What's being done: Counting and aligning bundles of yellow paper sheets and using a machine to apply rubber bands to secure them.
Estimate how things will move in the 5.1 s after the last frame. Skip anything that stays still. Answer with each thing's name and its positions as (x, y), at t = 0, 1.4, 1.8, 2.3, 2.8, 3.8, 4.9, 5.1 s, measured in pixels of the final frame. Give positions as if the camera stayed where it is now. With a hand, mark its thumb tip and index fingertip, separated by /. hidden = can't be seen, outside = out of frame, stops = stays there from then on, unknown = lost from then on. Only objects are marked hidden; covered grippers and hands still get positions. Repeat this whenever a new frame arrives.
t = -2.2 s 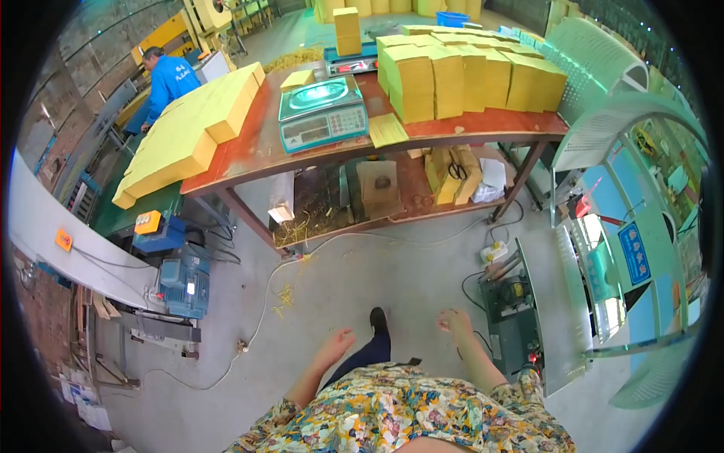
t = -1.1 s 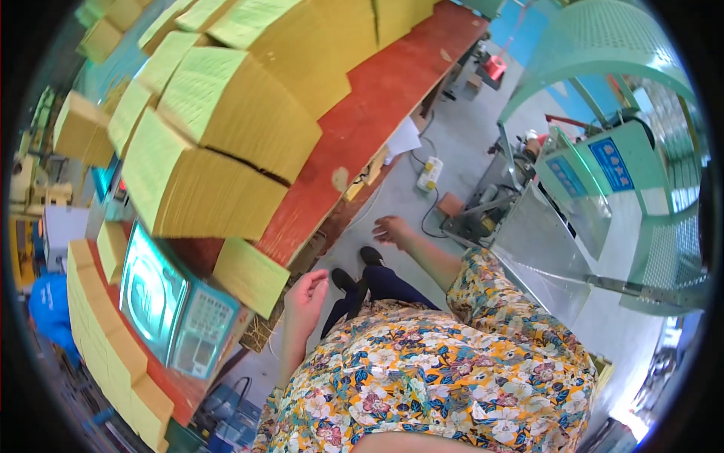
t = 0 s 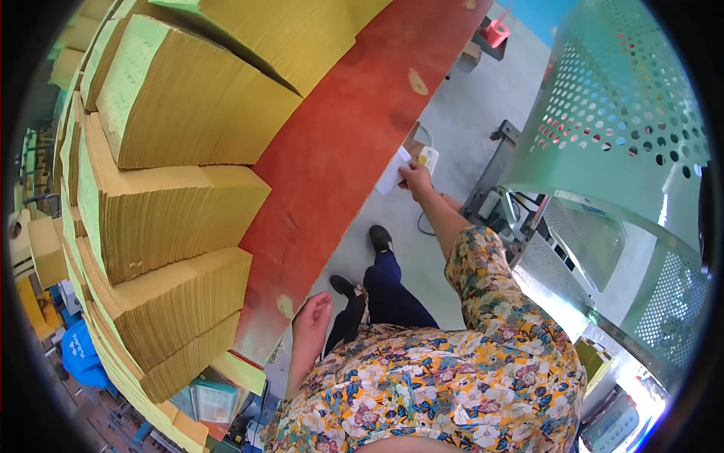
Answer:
white paper card: (391, 172) hidden (398, 171) (332, 331) (179, 385) (181, 390) (186, 381) (185, 382)
white paper card: hidden hidden hidden (351, 317) (183, 374) (182, 379) (187, 374) (187, 375)
left hand: (330, 307)/(328, 296) (336, 308)/(335, 299) (344, 303)/(342, 290) (328, 383)/(309, 335) (176, 384)/(165, 376) (168, 371)/(174, 367) stops
right hand: (399, 168)/(399, 168) (394, 156)/(401, 148) (408, 183)/(409, 179) (381, 310)/(371, 284) (194, 370)/(192, 363) (188, 384)/(181, 386) (181, 368)/(172, 364) (181, 369)/(171, 365)

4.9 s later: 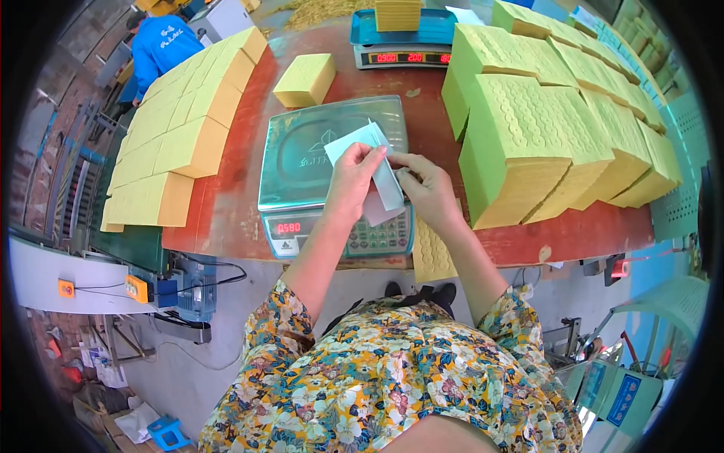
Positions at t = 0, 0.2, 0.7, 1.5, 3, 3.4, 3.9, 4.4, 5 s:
thick stack of yellow paper: (514, 153) (514, 153) (514, 153) (514, 153) (514, 153) (514, 153) (516, 172) (548, 228) (558, 313)
white paper card: (381, 183) (381, 183) (379, 175) (422, 150) (493, 108) (493, 113) (496, 131) (527, 205) (528, 280)
white paper card: (388, 183) (387, 183) (395, 167) (417, 194) (486, 260) (488, 262) (496, 248) (521, 285) (524, 339)
white paper card: (352, 149) (351, 146) (350, 149) hidden (427, 179) stops
left hand: (380, 148)/(378, 158) (380, 147)/(376, 157) (374, 155)/(378, 161) (374, 153)/(332, 61) (467, 93)/(464, 74) (472, 75)/(471, 54) (504, 104)/(493, 89) (537, 175)/(534, 153) (551, 263)/(554, 234)
right hand: (402, 174)/(392, 159) (402, 175)/(391, 158) (407, 160)/(409, 149) (430, 199)/(442, 201) (508, 263)/(507, 257) (512, 262)/(511, 258) (518, 245)/(518, 241) (534, 284)/(526, 276) (531, 350)/(531, 345)

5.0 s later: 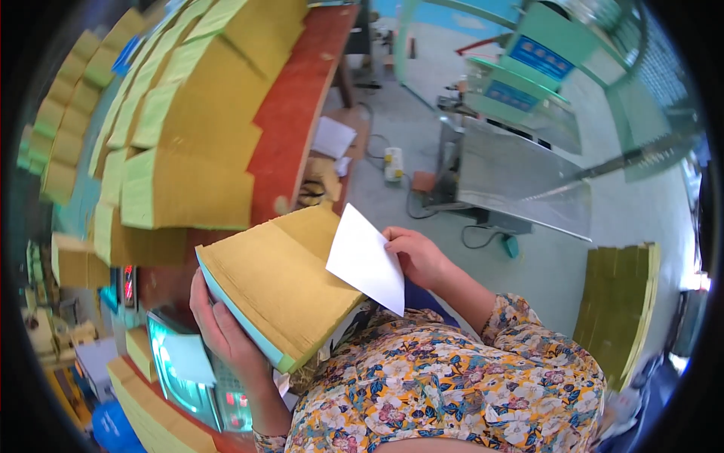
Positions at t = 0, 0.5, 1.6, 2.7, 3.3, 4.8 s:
thick stack of yellow paper: (285, 281) (519, 202) (522, 201) (529, 202) (525, 201) (553, 169)
white paper card: (240, 317) (482, 211) hidden hidden hidden hidden
white paper card: (366, 258) (549, 224) hidden hidden hidden (590, 178)
left hand: (217, 302)/(206, 273) (486, 196)/(476, 172) (487, 180)/(473, 167) (488, 173)/(478, 164) (479, 186)/(479, 193) (507, 163)/(505, 157)
right hand: (386, 247)/(381, 247) (565, 223)/(563, 223) (555, 218)/(549, 206) (570, 199)/(559, 198) (570, 199)/(558, 197) (594, 187)/(585, 178)

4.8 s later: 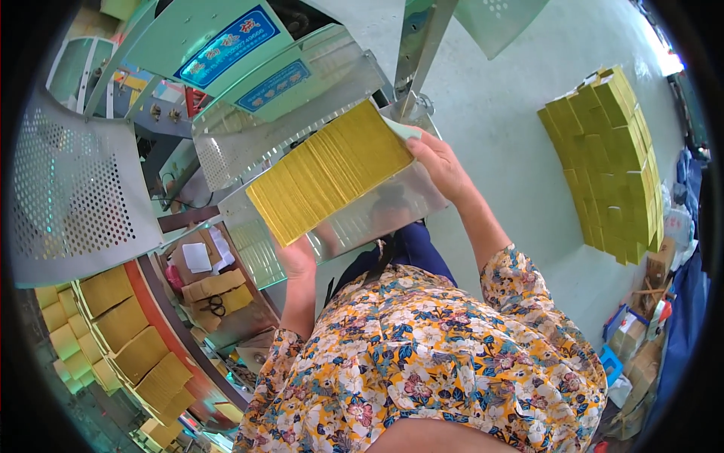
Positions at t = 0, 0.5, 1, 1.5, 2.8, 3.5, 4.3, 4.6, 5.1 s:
thick stack of yellow paper: (330, 172) (324, 176) (323, 179) (324, 179) (352, 207) (339, 181) (318, 172) (316, 175) (330, 165)
white paper card: (400, 130) (399, 134) (390, 136) (385, 134) hidden hidden hidden hidden hidden
left hand: (271, 222)/(278, 201) (264, 230)/(269, 210) (264, 232)/(266, 212) (263, 233)/(267, 212) (274, 226)/(290, 214) (264, 185)/(285, 178) (241, 192)/(264, 179) (240, 193)/(263, 181) (252, 179)/(273, 172)
right hand: (411, 144)/(396, 131) (409, 148)/(395, 134) (403, 156)/(393, 135) (411, 152)/(394, 135) (415, 165)/(405, 165) (401, 149)/(388, 145) (388, 131)/(373, 132) (386, 133)/(372, 135) (396, 131)/(384, 127)

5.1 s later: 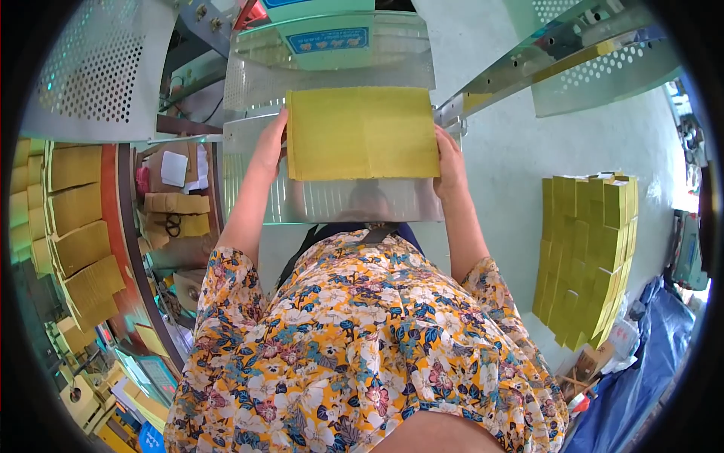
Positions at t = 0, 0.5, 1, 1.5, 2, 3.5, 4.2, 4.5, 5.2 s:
thick stack of yellow paper: (362, 134) (372, 136) (371, 137) (370, 138) (373, 135) (385, 103) (367, 106) (377, 101) (362, 99)
left hand: (283, 111)/(301, 115) (292, 111)/(307, 116) (291, 113)/(308, 117) (288, 115)/(313, 116) (301, 120)/(328, 116) (326, 96)/(335, 85) (314, 105)/(326, 98) (324, 96)/(336, 93) (313, 92)/(326, 91)
right hand: (437, 133)/(426, 124) (446, 136)/(437, 126) (448, 133)/(437, 124) (448, 134)/(434, 127) (447, 133)/(432, 122) (456, 101)/(444, 96) (425, 111)/(426, 95) (427, 103)/(427, 88) (408, 100)/(407, 89)

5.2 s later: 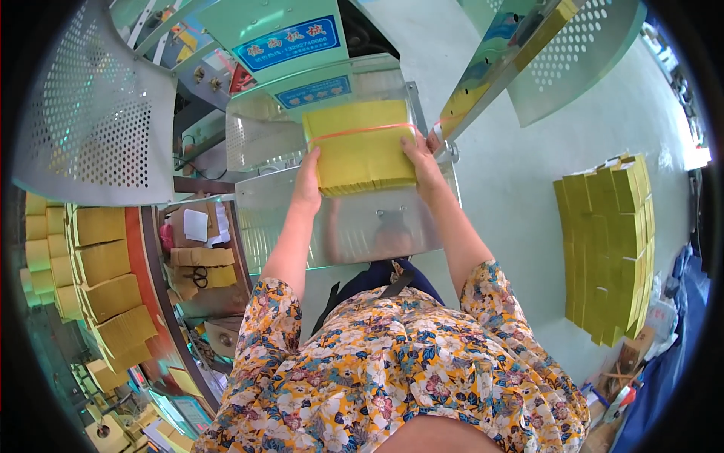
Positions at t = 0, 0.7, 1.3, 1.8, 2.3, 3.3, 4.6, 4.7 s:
thick stack of yellow paper: (361, 146) (370, 213) (378, 216) (379, 226) (380, 227) (380, 225) (395, 164) (390, 164)
red binding strap: (361, 130) (369, 201) (378, 203) (379, 216) (378, 221) (381, 221) (395, 198) (393, 200)
left hand: (315, 147)/(327, 143) (308, 223)/(306, 214) (322, 217)/(318, 209) (321, 232)/(318, 228) (323, 233)/(319, 231) (315, 196)/(337, 199) (365, 146)/(339, 119) (355, 152)/(331, 122)
right hand: (402, 140)/(401, 128) (435, 199)/(428, 197) (434, 203)/(432, 200) (438, 216)/(439, 215) (437, 218)/(438, 214) (445, 205)/(435, 207) (428, 158)/(433, 128) (430, 161)/(435, 130)

